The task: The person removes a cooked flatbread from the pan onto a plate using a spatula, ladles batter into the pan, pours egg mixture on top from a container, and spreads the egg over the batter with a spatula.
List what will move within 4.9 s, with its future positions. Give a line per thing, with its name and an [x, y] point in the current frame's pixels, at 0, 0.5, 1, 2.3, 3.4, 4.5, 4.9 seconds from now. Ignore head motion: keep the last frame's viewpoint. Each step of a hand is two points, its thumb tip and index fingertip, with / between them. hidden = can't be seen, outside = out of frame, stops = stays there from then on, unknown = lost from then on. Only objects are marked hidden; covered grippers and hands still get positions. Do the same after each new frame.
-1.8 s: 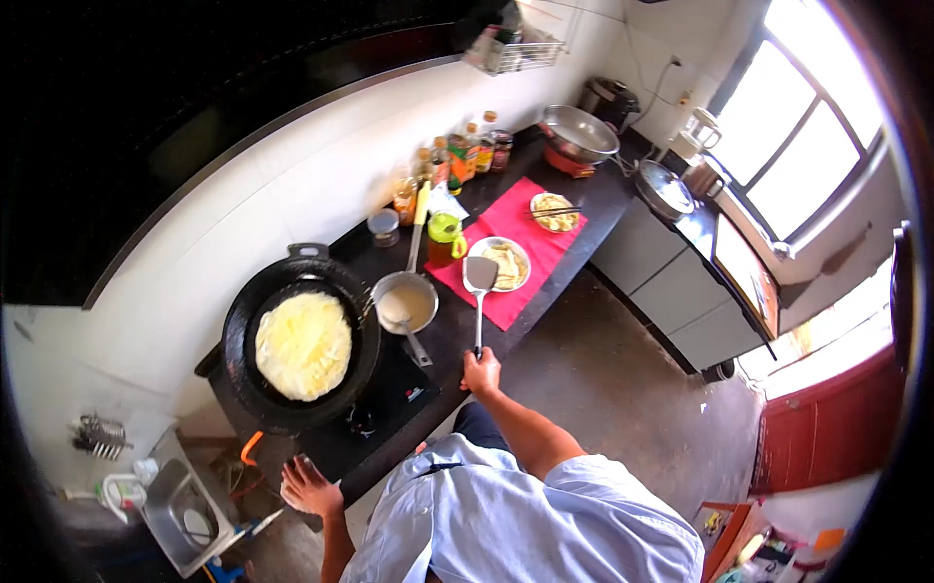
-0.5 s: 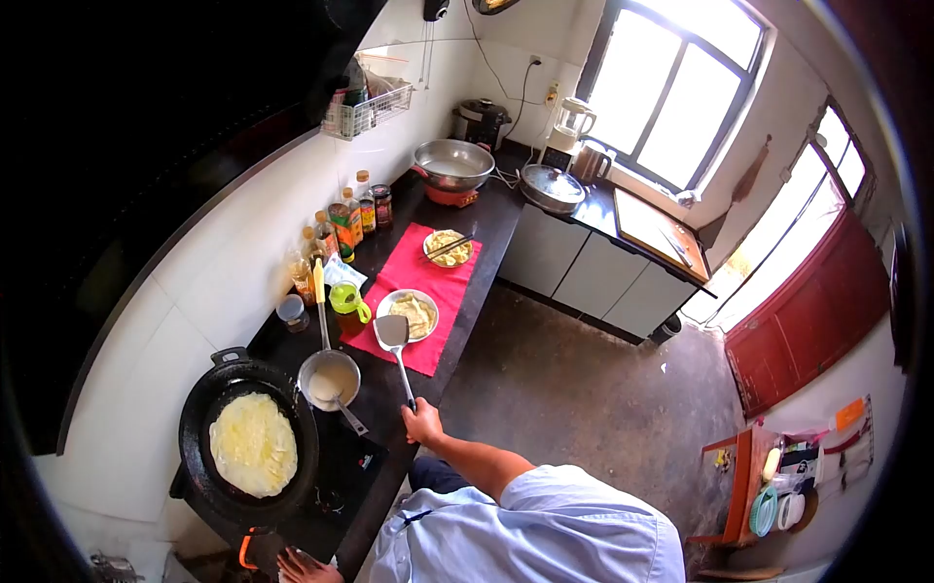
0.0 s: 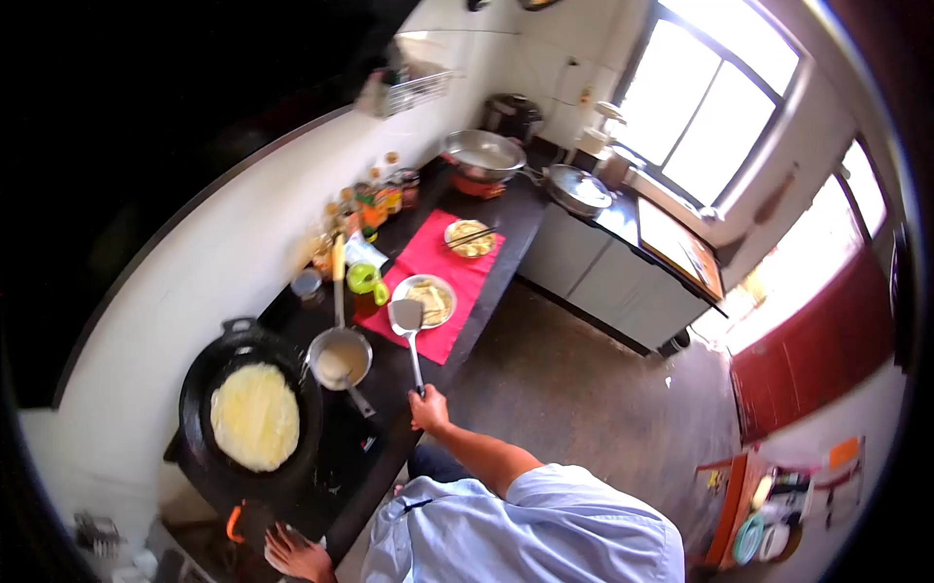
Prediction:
metal spatula with black handle: [412, 337] [411, 337] [414, 336] [410, 337] [397, 343] [302, 387] [288, 392]
right hand: [412, 391]/[419, 396] [411, 394]/[416, 394] [412, 393]/[418, 396] [410, 391]/[415, 395] [407, 396]/[415, 401] [352, 370]/[355, 361] [321, 365]/[334, 356]

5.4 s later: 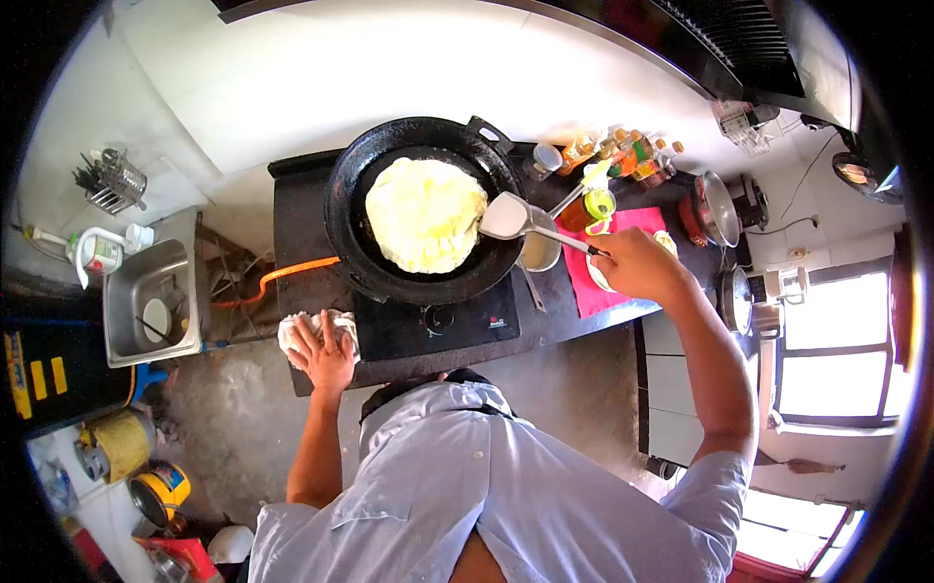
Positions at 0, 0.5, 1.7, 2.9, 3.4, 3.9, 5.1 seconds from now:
metal spatula with black handle: [534, 227] [530, 273] [550, 245] [450, 251] [466, 242] [521, 241] [464, 245]
right hand: [596, 261]/[598, 255] [602, 286]/[609, 295] [605, 275]/[608, 274] [515, 287]/[508, 275] [530, 284]/[523, 275] [580, 291]/[575, 275] [522, 292]/[516, 272]

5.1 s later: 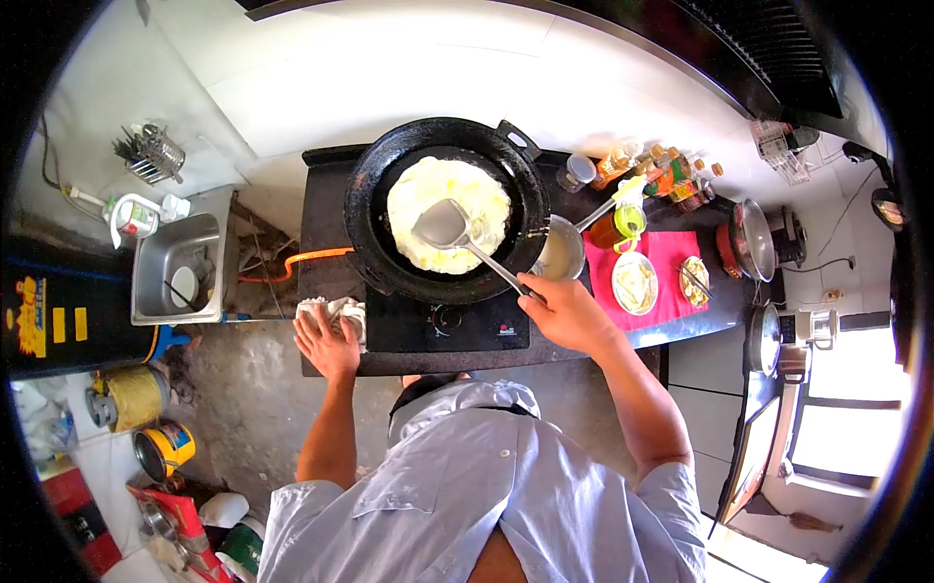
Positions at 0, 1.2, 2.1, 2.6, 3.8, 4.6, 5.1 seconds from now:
metal spatula with black handle: [471, 248] [466, 247] [555, 245] [553, 192] [564, 230] [568, 250] [549, 263]
round egg flatbread: [450, 213] [450, 213] [450, 213] [450, 213] [450, 213] [449, 206] [469, 196]
right hand: [524, 302]/[523, 280] [518, 310]/[519, 289] [619, 269]/[617, 262] [626, 199]/[616, 189] [631, 249]/[625, 243] [614, 301]/[615, 297] [601, 303]/[601, 299]

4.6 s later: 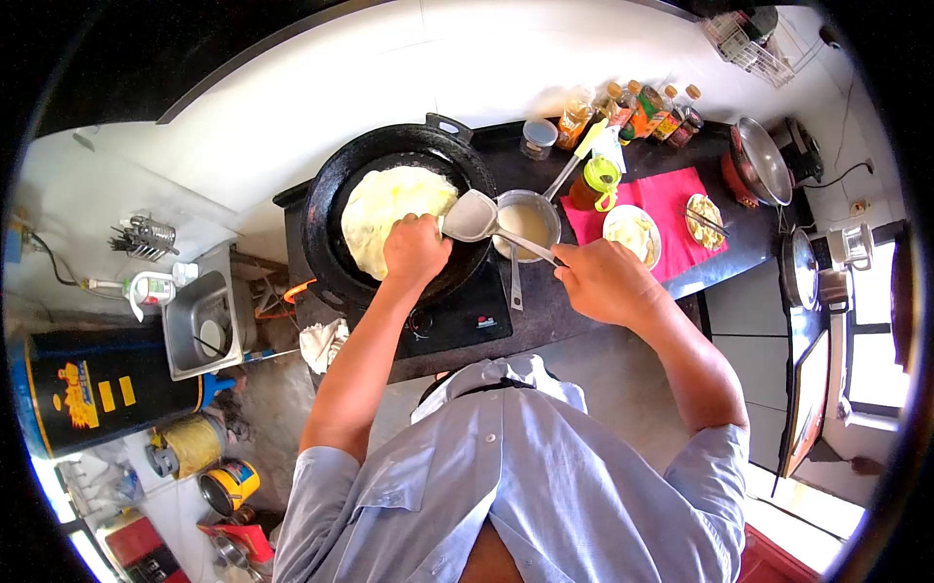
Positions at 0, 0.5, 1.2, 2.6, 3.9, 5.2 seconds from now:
metal spatula with black handle: [498, 230] [479, 250] [395, 203] [434, 222] [394, 241] [529, 218]
round egg flatbread: [394, 214] [394, 204] [362, 195] [398, 220] stops
left hand: [443, 240]/[432, 234] [421, 224]/[417, 223] [339, 343]/[341, 333] [290, 341]/[300, 340] [339, 344]/[320, 326] [346, 340]/[325, 321]
right hand: [563, 274]/[569, 268] [545, 280]/[550, 274] [429, 228]/[438, 221] [477, 322]/[484, 288] [436, 298]/[445, 285] [529, 323]/[525, 319]

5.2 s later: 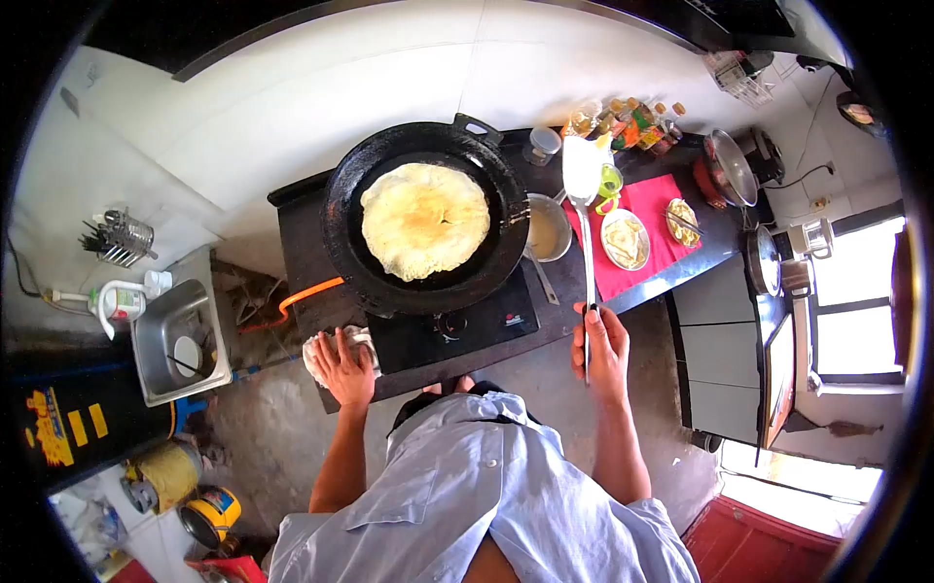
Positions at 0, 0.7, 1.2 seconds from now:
metal spatula with black handle: [584, 219] [629, 268] [609, 257]
right hand: [590, 312]/[577, 310] [593, 316]/[611, 304] [572, 296]/[588, 296]

